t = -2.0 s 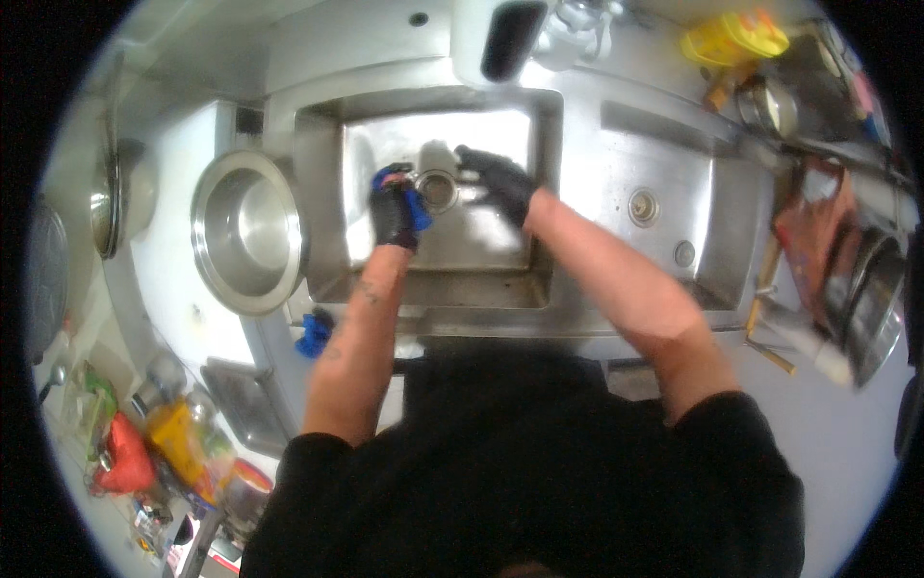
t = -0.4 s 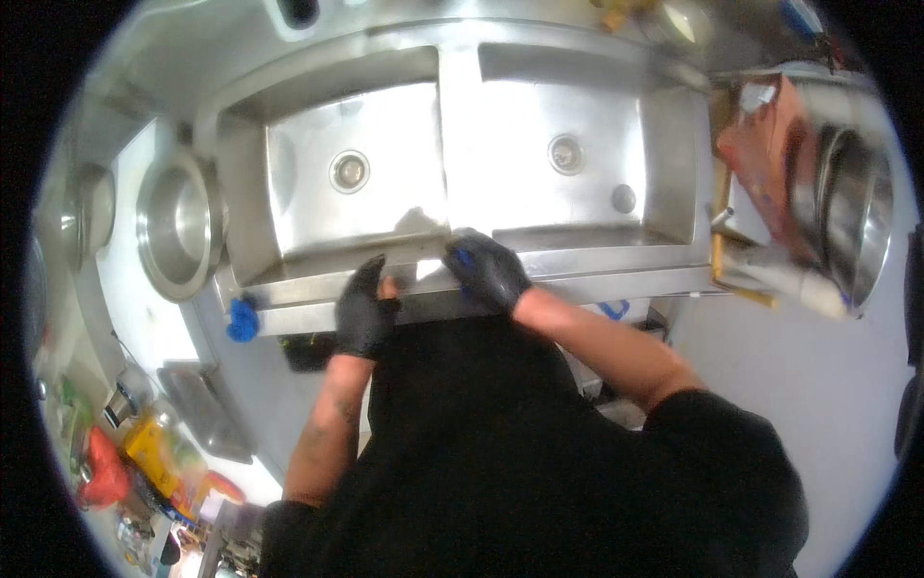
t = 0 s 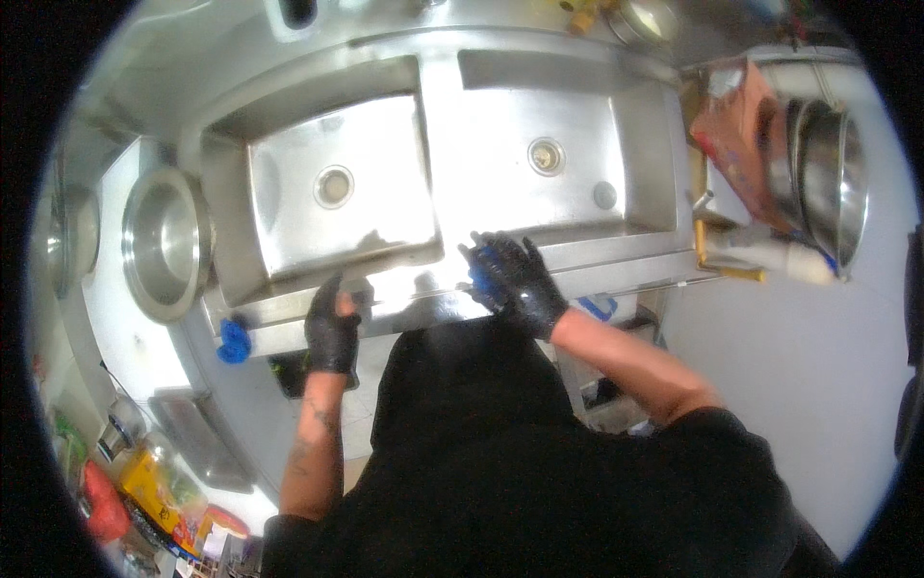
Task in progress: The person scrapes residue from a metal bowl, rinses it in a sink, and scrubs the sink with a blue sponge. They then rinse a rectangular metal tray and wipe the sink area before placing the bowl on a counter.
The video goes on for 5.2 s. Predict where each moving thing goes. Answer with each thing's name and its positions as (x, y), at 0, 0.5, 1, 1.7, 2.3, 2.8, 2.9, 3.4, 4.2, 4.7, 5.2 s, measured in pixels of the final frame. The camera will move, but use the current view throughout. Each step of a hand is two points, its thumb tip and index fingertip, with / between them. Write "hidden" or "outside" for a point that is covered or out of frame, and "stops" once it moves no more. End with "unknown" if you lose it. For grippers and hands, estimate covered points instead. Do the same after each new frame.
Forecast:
metal sink strainer: (544, 156) (544, 156) (544, 156) (544, 156) (561, 145) (397, 219) (342, 299) (297, 354) (322, 358) (454, 196) (549, 158)
left hand: (349, 294)/(339, 276) (345, 308)/(340, 292) (351, 309)/(343, 296) (348, 320)/(342, 309) (414, 265)/(411, 266) (369, 296)/(369, 287) (324, 352)/(321, 343) (295, 400)/(291, 400) (303, 409)/(301, 403) (263, 405)/(257, 397) (281, 393)/(276, 380)
right hand: (476, 286)/(474, 245) (503, 186)/(500, 184) (540, 175)/(541, 179) (545, 172)/(551, 175) (571, 159)/(567, 160) (435, 240)/(419, 237) (378, 319)/(366, 313) (302, 351)/(299, 348) (317, 346)/(318, 344) (489, 210)/(482, 200) (547, 164)/(548, 162)

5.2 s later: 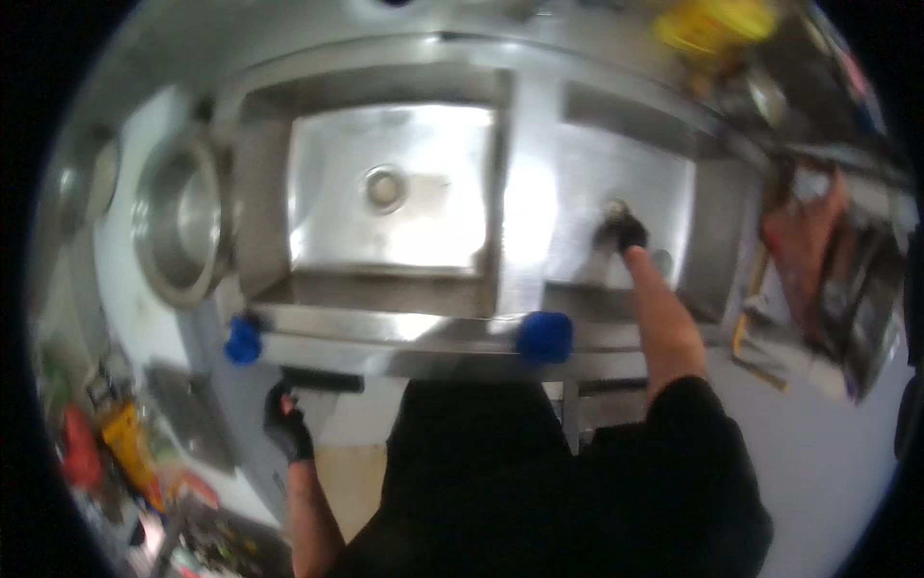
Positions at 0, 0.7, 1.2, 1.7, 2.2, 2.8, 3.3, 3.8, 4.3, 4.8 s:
metal sink strainer: (383, 188) (383, 188) (383, 188) (383, 188) (383, 188) (383, 188) (407, 182) (252, 405) (321, 350) (342, 335)
left hand: (285, 399)/(281, 385) (324, 442)/(320, 434) (336, 455)/(333, 445) (344, 448)/(334, 433) (344, 448)/(339, 437) (349, 440)/(340, 429) (346, 450)/(334, 439) (337, 451)/(335, 447) (346, 477)/(341, 466) (357, 466)/(351, 456)
right hand: (612, 217)/(613, 214) (311, 248)/(301, 242) (368, 208)/(376, 205) (450, 176)/(451, 177) (421, 188)/(425, 189) (456, 193)/(457, 185) (439, 166)/(436, 168) (321, 332)/(309, 321) (336, 327)/(334, 324) (349, 314)/(350, 305)

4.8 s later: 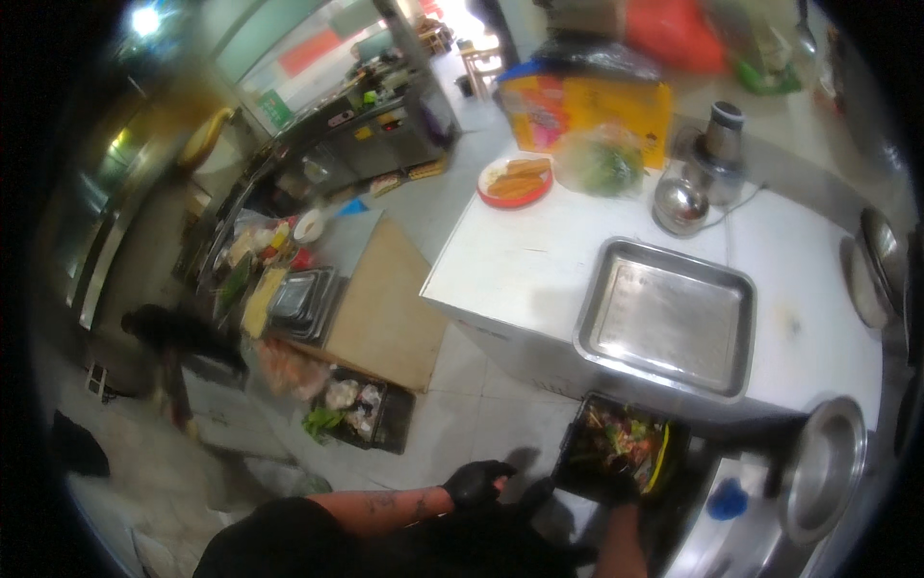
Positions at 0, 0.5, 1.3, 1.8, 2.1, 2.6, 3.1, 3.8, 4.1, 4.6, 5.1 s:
large round steel bowl: (824, 470) (824, 470) (824, 470) (824, 470) (824, 470) (824, 470) (824, 470) (822, 439) (833, 450) (787, 440) (304, 251)
blue cleaning cloth: (726, 500) (726, 500) (726, 500) (726, 500) (726, 500) (726, 500) (745, 509) outside outside outside (723, 514)
metal sink strainer: (619, 465) (618, 451) (626, 475) (717, 545) (740, 545) (724, 537) (728, 540) (728, 540) (728, 540) (728, 540) hidden
left hand: (501, 480)/(511, 469) (508, 464)/(514, 457) (543, 461)/(548, 456) (584, 457)/(589, 451) (613, 476)/(616, 467) (716, 498)/(728, 465) (735, 529)/(741, 500) (774, 441)/(776, 434) (780, 453)/(780, 438) (667, 435)/(679, 411) (288, 310)/(304, 297)
right hand: (624, 462)/(626, 456) (610, 462)/(613, 459) (614, 476)/(611, 469) (692, 564)/(690, 556) (728, 557)/(721, 556) (713, 542)/(710, 542) (751, 536)/(749, 521) outside/(751, 576) outside (735, 574)/outside (710, 509)/(714, 506)

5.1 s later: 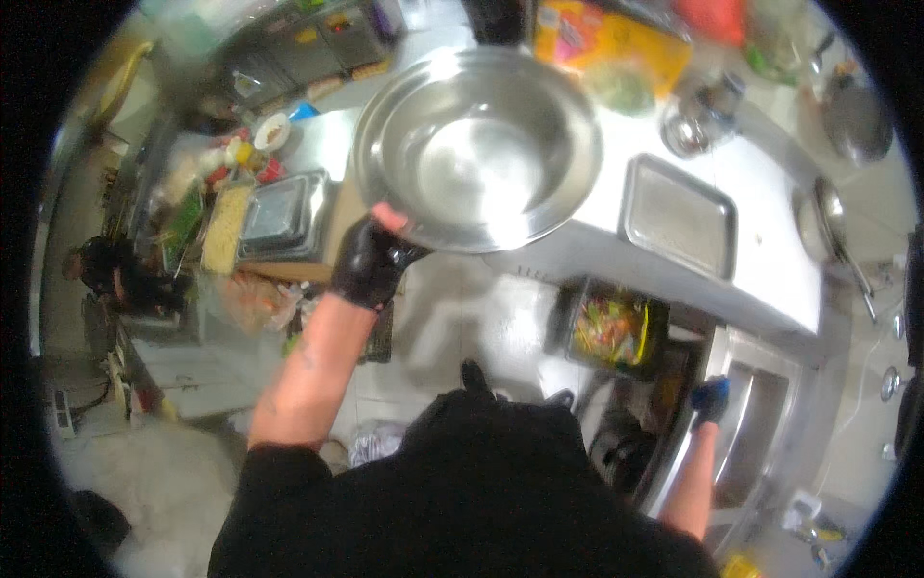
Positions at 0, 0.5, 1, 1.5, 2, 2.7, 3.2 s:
large round steel bowl: (478, 149) (282, 135) (279, 108) (313, 60) (306, 37) (258, 67) (214, 82)
blue cleaning cloth: (712, 393) (517, 194) (406, 103) (384, 48) (355, 19) (285, 33) (233, 55)
left hand: (389, 216)/(400, 201) (247, 216)/(252, 212) (254, 171)/(259, 168) (314, 95)/(313, 95) (309, 58)/(310, 62) (265, 79)/(266, 81) (223, 87)/(223, 89)
right hand: (701, 389)/(702, 388) (503, 185)/(502, 182) (398, 95)/(398, 101) (377, 45)/(376, 52) (348, 16)/(348, 24) (279, 33)/(280, 36) (229, 58)/(230, 59)

